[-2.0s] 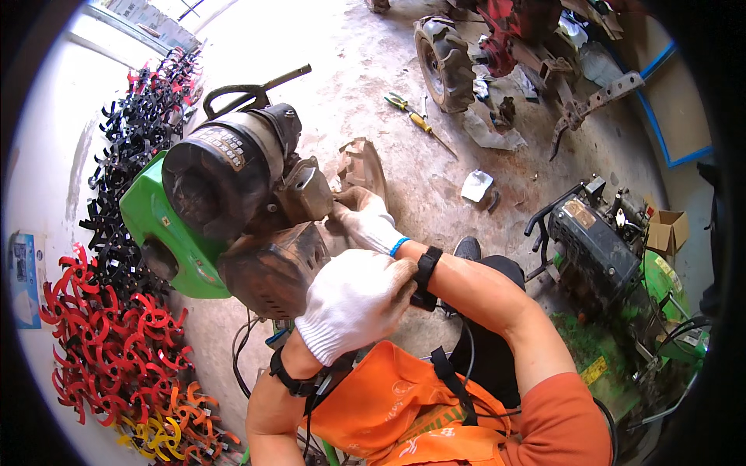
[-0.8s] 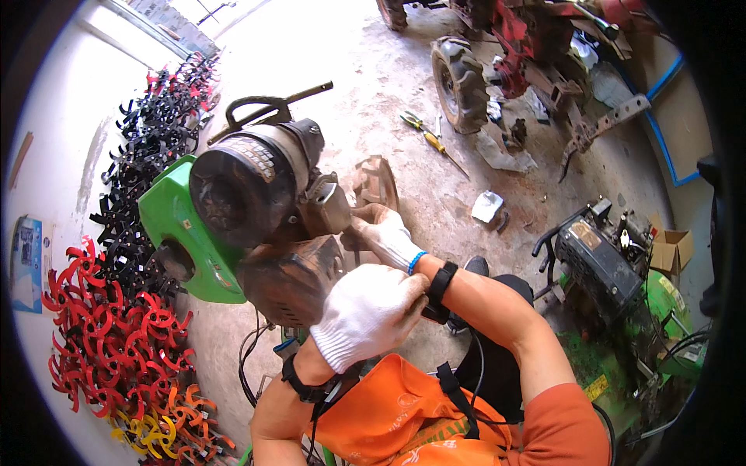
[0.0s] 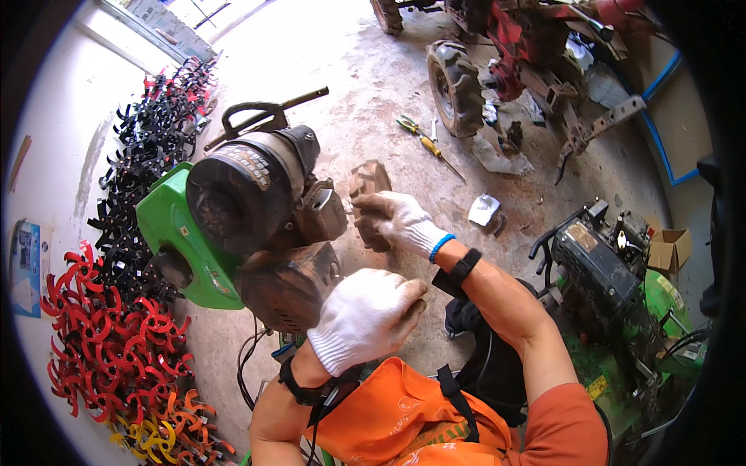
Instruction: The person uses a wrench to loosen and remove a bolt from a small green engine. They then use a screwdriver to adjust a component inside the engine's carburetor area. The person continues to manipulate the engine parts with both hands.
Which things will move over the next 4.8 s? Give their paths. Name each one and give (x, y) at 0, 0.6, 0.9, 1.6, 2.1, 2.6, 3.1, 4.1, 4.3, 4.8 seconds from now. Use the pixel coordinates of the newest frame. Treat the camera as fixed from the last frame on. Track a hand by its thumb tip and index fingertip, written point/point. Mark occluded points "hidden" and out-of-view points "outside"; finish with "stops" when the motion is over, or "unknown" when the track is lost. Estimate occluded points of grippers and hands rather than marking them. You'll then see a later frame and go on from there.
right hand: (368, 221)/(354, 206) (343, 226)/(344, 221) (346, 221)/(336, 222) (343, 221)/(348, 228) (376, 179)/(374, 184) (347, 216)/(339, 222) (342, 219)/(335, 228) (347, 216)/(342, 225) (348, 219)/(340, 228) (340, 224)/(343, 231)

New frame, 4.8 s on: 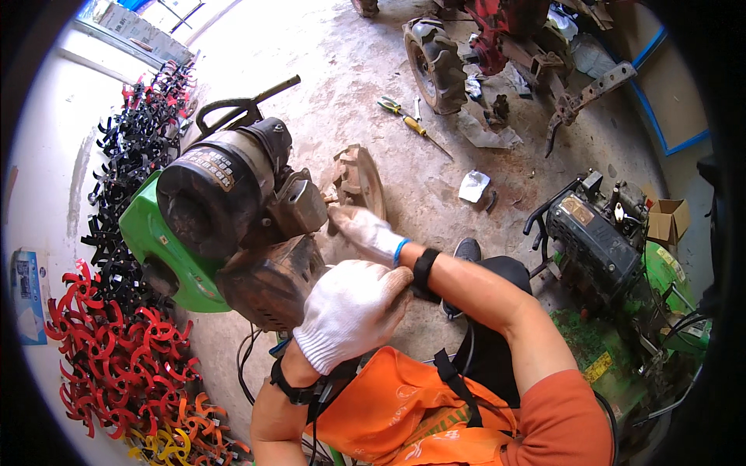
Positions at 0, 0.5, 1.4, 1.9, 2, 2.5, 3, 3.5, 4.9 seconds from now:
small metal wrench: hidden hidden hidden hidden hidden hidden hidden (333, 188) (308, 168)
right hand: (325, 214)/(329, 220) (348, 179)/(343, 177) (329, 214)/(328, 220) (347, 176)/(345, 179) (344, 191)/(344, 197) (329, 209)/(316, 217) (330, 212)/(332, 202) (338, 169)/(336, 169) (315, 168)/(315, 159)

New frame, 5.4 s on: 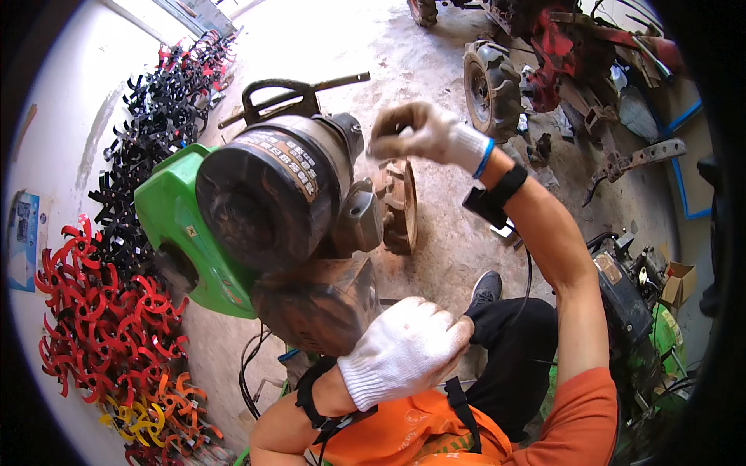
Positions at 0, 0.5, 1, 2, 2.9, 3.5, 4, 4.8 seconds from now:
small metal wrench: (378, 170) (375, 189) (371, 182) (368, 171) (376, 182) (372, 182) (381, 164) (405, 115)
right hand: (368, 158)/(365, 147) (380, 185)/(375, 195) (375, 182)/(365, 193) (383, 184)/(388, 171) (382, 176)/(373, 192) (379, 182)/(377, 209) (383, 185)/(384, 143) (387, 113)/(393, 128)

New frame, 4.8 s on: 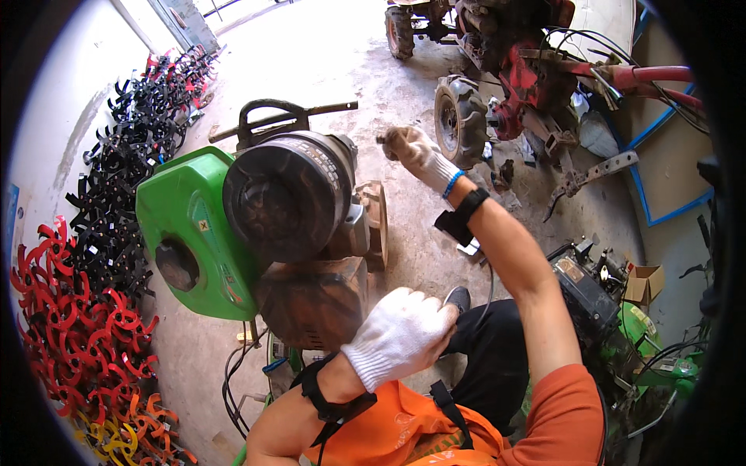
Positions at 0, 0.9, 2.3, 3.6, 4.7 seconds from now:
small metal wrench: (386, 141) (359, 214) (365, 194) (335, 203) (338, 181)
left hand: (449, 329)/(441, 320) (441, 327)/(437, 315) (435, 325)/(442, 306) (404, 336)/(422, 316) (412, 339)/(425, 318)
right hand: (371, 138)/(374, 152) (364, 214)/(356, 235) (375, 208)/(369, 204) (347, 201)/(350, 187) (347, 144)/(344, 138)

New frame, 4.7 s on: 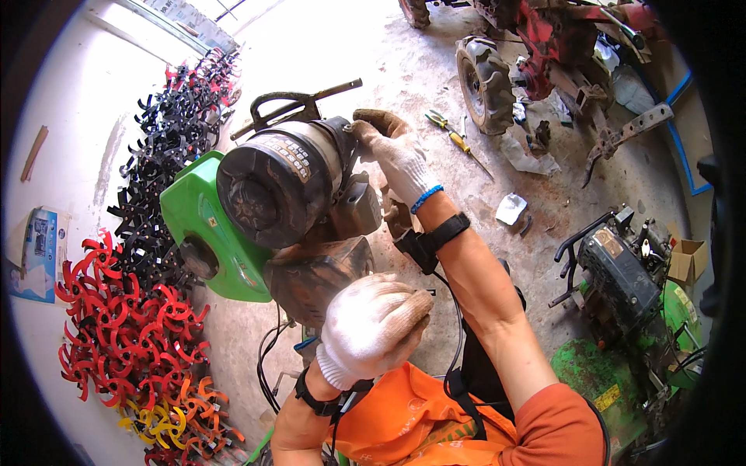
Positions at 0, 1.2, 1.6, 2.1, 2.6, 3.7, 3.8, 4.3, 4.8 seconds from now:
small metal wrench: (351, 161) (362, 180) (351, 161) (357, 163) (363, 179) (362, 165) (360, 171) (361, 179) (357, 156)
right hand: (353, 124)/(352, 118) (376, 156)/(378, 153) (363, 132)/(363, 126) (366, 129)/(364, 125) (377, 158)/(380, 152) (377, 142)/(378, 134) (377, 150)/(379, 142) (381, 155)/(383, 150) (364, 125)/(364, 115)

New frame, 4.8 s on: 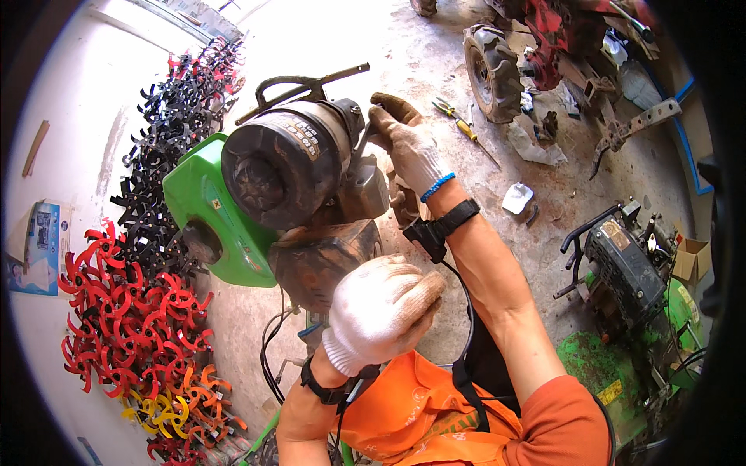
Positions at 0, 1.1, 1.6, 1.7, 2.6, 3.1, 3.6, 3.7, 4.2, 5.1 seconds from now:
small metal wrench: (364, 140) (368, 163) (360, 147) (375, 139) (370, 161) (372, 162) (355, 146) (361, 145) (366, 157) (373, 163)
left hand: (423, 300)/(438, 281) (425, 301)/(439, 281) (429, 303)/(440, 282) (423, 300)/(438, 282) (424, 300)/(439, 283) (435, 309)/(443, 288) (425, 303)/(439, 283) (421, 301)/(437, 282) (421, 300)/(437, 281) (426, 304)/(438, 285)
right hand: (372, 109)/(371, 99) (386, 138)/(390, 131) (374, 108)/(375, 99) (387, 107)/(388, 100) (390, 141)/(394, 133) (386, 139)/(395, 129) (367, 109)/(367, 97) (371, 112)/(372, 103) (384, 126)/(387, 118) (390, 145)/(396, 133)

